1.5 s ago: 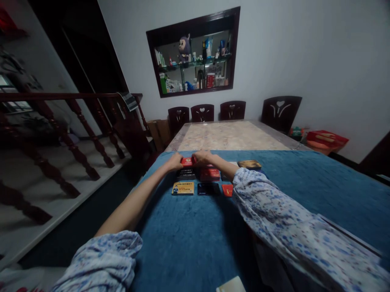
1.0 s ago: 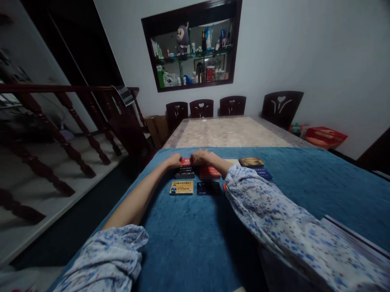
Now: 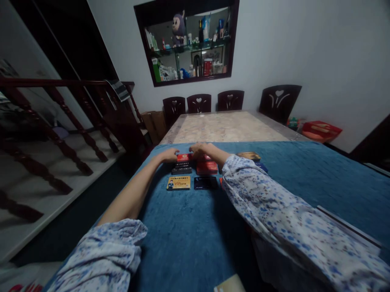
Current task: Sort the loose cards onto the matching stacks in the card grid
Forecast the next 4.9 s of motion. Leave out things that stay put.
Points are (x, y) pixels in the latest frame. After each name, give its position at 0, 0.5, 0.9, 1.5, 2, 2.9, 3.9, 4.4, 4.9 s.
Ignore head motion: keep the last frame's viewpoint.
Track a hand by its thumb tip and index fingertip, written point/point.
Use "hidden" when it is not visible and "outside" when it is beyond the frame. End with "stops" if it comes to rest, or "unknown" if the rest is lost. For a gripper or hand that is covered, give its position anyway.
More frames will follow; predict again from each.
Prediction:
yellow card: (254, 208) (254, 208) (254, 208) (254, 208) (251, 207) (249, 209) (245, 198) (244, 193) (250, 196)
left hand: (178, 160)/(180, 154) (182, 152)/(183, 155) (197, 166)/(200, 169) (242, 205)/(249, 201) (243, 208)/(254, 204) (247, 218)/(247, 211) (231, 199)/(238, 198) (233, 201)/(240, 201) (242, 200)/(244, 195)
right hand: (195, 160)/(191, 155) (204, 150)/(203, 151) (221, 159)/(219, 161) (266, 196)/(262, 197) (268, 219)/(261, 210) (261, 224)/(254, 209) (263, 205)/(260, 207) (262, 195)/(258, 197) (258, 197)/(250, 194)

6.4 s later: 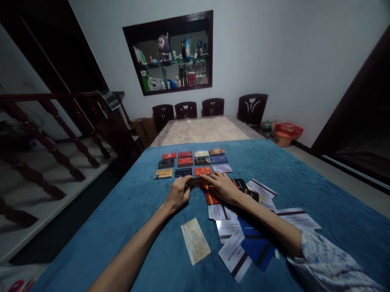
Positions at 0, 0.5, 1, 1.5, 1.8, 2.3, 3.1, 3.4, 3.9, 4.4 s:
yellow card: (197, 182) (198, 182) (195, 181) (193, 181) (186, 180) (169, 175) (162, 174) (162, 174) (161, 173) (165, 172)
left hand: (189, 187)/(194, 180) (190, 188)/(193, 178) (190, 189)/(192, 175) (188, 188)/(191, 174) (181, 186)/(184, 174) (163, 181)/(168, 171) (158, 180)/(163, 173) (157, 180)/(163, 172) (158, 178)/(161, 170) (170, 175)/(174, 173)
right hand: (210, 186)/(200, 176) (206, 184)/(199, 174) (204, 183)/(200, 174) (202, 181)/(201, 176) (195, 180)/(194, 175) (177, 176)/(178, 173) (170, 178)/(172, 174) (171, 177)/(172, 176) (172, 175)/(174, 170) (194, 173)/(191, 170)

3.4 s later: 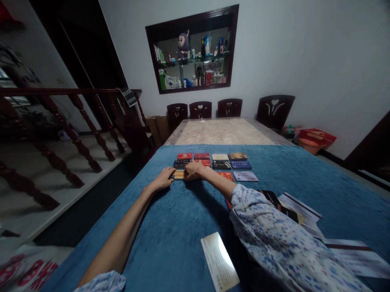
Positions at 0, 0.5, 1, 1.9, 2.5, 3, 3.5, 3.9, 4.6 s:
red card with yellow text: (229, 204) (229, 204) (229, 204) (236, 206) (230, 204) (232, 205) (230, 198) (226, 194) (226, 191)
left hand: (171, 180)/(177, 172) (172, 178)/(175, 170) (187, 176)/(191, 174) (230, 212)/(241, 200) (225, 208)/(231, 201) (227, 210)/(234, 201) (225, 200)/(224, 202) (215, 196)/(225, 189) (215, 196)/(225, 186)
right hand: (187, 179)/(187, 177) (189, 176)/(190, 172) (214, 177)/(210, 173) (243, 197)/(235, 192) (238, 208)/(235, 200) (241, 211)/(236, 203) (239, 205)/(233, 202) (240, 198)/(235, 198) (240, 195)/(229, 182)

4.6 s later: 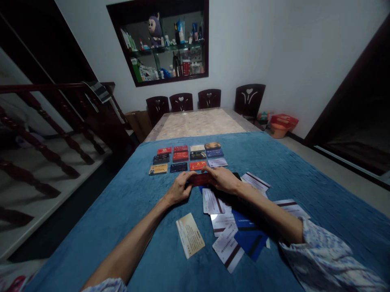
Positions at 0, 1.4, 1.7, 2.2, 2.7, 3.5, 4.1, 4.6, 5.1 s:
red card with yellow text: (200, 179) (198, 178) (198, 176) (187, 166) (180, 157) stops
left hand: (190, 185)/(198, 175) (193, 186)/(196, 172) (192, 184)/(195, 171) (180, 172)/(185, 161) (174, 163)/(178, 158) (173, 160)/(176, 157) (174, 160)/(176, 158) (174, 160)/(176, 157) (174, 159)/(176, 155)
right hand: (211, 180)/(202, 171) (208, 184)/(203, 171) (207, 183)/(203, 171) (196, 170)/(195, 162) (188, 162)/(188, 157) stops

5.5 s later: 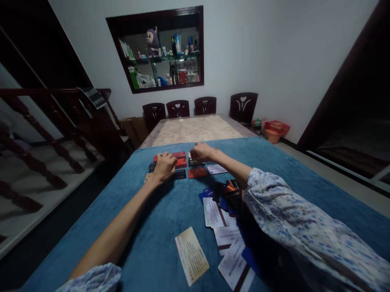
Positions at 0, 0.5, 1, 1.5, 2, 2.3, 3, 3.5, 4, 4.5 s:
black card with white text: hidden (248, 203) (248, 203) (249, 203) (238, 190) (239, 195) (238, 195) (239, 195) (237, 190) (238, 188)
left hand: (175, 163)/(177, 165) (193, 173)/(197, 175) (222, 192)/(228, 192) (234, 207)/(251, 202) (231, 203)/(238, 197) (231, 201)/(238, 193) (228, 201)/(235, 195) (232, 202)/(231, 202) (226, 188)/(231, 189) (224, 189)/(234, 182)
right hand: (195, 158)/(193, 159) (219, 165)/(217, 167) (244, 182)/(241, 184) (248, 190)/(247, 192) (243, 199)/(242, 193) (241, 209)/(237, 193) (248, 210)/(239, 197) (252, 205)/(244, 202) (249, 187)/(244, 188) (248, 188)/(240, 182)

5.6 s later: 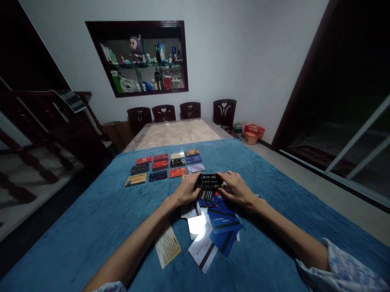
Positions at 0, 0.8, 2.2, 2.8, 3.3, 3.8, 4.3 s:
black card with white text: (210, 181) (209, 183) (178, 183) (160, 181) (146, 175) (140, 168) (140, 170)
left hand: (198, 190)/(204, 175) (198, 190)/(203, 180) (168, 192)/(172, 181) (150, 189)/(154, 179) (138, 182)/(142, 174) (131, 176)/(136, 169) (133, 176)/(137, 172)
right hand: (220, 188)/(213, 175) (219, 189)/(213, 179) (188, 188)/(185, 181) (169, 184)/(167, 180) (156, 178)/(154, 173) (149, 171)/(148, 166) (149, 171)/(148, 166)

